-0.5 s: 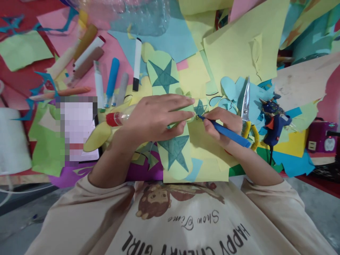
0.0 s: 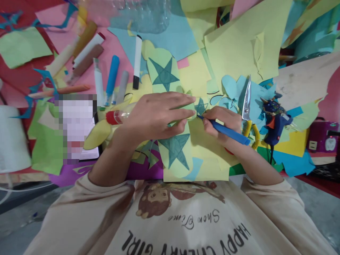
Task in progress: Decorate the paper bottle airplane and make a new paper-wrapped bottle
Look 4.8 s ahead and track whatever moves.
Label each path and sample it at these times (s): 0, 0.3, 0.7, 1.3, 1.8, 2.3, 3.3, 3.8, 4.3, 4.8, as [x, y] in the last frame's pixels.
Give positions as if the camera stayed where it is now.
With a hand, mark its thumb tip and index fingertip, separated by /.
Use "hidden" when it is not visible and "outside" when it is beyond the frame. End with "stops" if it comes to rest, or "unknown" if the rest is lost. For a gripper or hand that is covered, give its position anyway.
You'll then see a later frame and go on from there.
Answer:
blue marker pen: [226, 131] [229, 131] [227, 131] [227, 131] [228, 130] [230, 132] [246, 117] [242, 119] [238, 119] [238, 118]
right hand: [204, 119]/[204, 125] [204, 119]/[205, 125] [204, 119]/[205, 126] [204, 118]/[205, 124] [205, 118]/[206, 123] [206, 119]/[208, 126] [224, 105]/[220, 107] [214, 110]/[217, 112] [211, 112]/[215, 116] [213, 110]/[216, 113]

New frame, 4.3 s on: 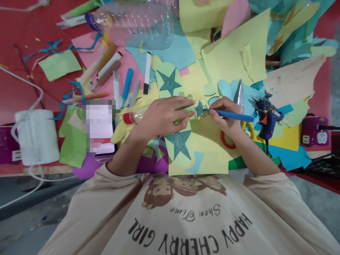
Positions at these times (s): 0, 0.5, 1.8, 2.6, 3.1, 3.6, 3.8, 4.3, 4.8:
blue marker pen: [231, 115] [231, 113] [230, 116] [226, 117] [229, 117] [227, 119] [227, 119] [223, 119] [223, 119]
left hand: [186, 116]/[193, 117] [184, 117]/[193, 118] [186, 116]/[193, 117] [186, 116]/[193, 117] [185, 116]/[193, 117] [188, 118]/[196, 111] stops
right hand: [208, 109]/[212, 113] [209, 108]/[212, 110] [208, 108]/[210, 112] [206, 109]/[207, 112] [207, 110]/[209, 113] [207, 112]/[207, 114] [207, 110]/[207, 112] [205, 112]/[206, 116] [204, 112]/[205, 115]

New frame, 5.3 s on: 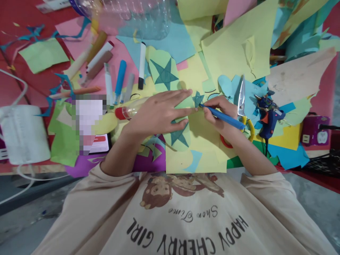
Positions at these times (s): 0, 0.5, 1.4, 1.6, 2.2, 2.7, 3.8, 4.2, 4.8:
right hand: [203, 108]/[203, 111] [205, 108]/[205, 111] [205, 110]/[208, 115] [206, 107]/[209, 111] [206, 107]/[208, 112] [207, 106]/[209, 112] [207, 108]/[210, 114] stops

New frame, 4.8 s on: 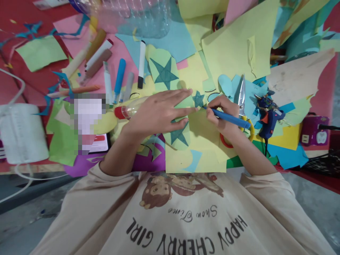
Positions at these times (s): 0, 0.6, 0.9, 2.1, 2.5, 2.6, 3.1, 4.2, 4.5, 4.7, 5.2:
blue marker pen: [228, 117] [229, 116] [235, 106] [253, 36] [249, 69] [254, 85] [224, 110] [200, 123] [145, 110] [132, 105] [132, 106]
green paper bottle airplane with stars: [167, 103] [167, 103] [168, 105] [197, 12] [190, 52] [193, 45] [193, 45] [193, 45] [193, 45] [193, 50] outside
clear pen cap: hidden hidden hidden hidden [120, 92] [119, 94] [182, 115] [173, 129] [124, 125] [130, 122] [131, 123]
left hand: [186, 115]/[197, 110] [186, 116]/[196, 110] [186, 116]/[196, 110] [121, 100]/[123, 88] [126, 93]/[128, 89] [122, 95]/[121, 86] [185, 115]/[187, 107] [184, 127]/[183, 125] [136, 119]/[135, 116] [136, 125]/[137, 114] [165, 121]/[168, 109]
right hand: [207, 109]/[210, 114] [208, 106]/[209, 111] [223, 94]/[217, 81] [214, 60]/[224, 22] [233, 66]/[261, 30] [237, 80]/[258, 54] [216, 102]/[214, 107] [188, 128]/[187, 122] [209, 70]/[209, 35] [211, 73]/[198, 32] outside

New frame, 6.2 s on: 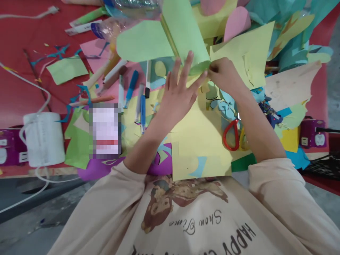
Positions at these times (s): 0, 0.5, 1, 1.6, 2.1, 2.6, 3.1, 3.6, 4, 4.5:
green paper bottle airplane with stars: [178, 34] [177, 25] [177, 30] [180, 44] stops
long yellow paper sheet: [195, 110] [214, 76] [252, 83] [234, 85] [218, 106] [222, 140] [191, 109] [191, 112] [191, 114] [192, 118]
left hand: [194, 93]/[204, 81] [191, 91]/[191, 71] [178, 84]/[184, 69] [196, 143]/[199, 130] [173, 109]/[173, 94] [166, 141]/[176, 136] [154, 133]/[148, 123] [171, 135]/[173, 122] [186, 139]/[185, 124] [168, 128]/[167, 115]
right hand: [206, 75]/[217, 78] [228, 70]/[241, 83] [308, 111]/[300, 105] [263, 127]/[255, 119] [246, 152]/[243, 154] unknown

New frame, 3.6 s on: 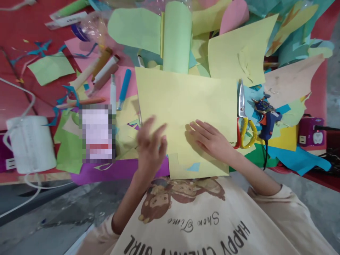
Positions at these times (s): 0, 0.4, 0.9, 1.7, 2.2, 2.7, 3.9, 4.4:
long yellow paper sheet: [187, 112] [187, 114] [188, 118] [185, 121] [184, 119] [184, 118] [183, 114] [183, 113]
left hand: [166, 136]/[168, 123] [183, 140]/[182, 124] [164, 129]/[162, 116] [177, 153]/[179, 144] [166, 147]/[172, 146] unknown
right hand: [196, 139]/[186, 134] [209, 118]/[211, 100] [193, 154]/[187, 137] [197, 148]/[194, 145] [219, 146]/[207, 144] [208, 143]/[195, 136] [190, 133]/[182, 122] [190, 132]/[182, 122]

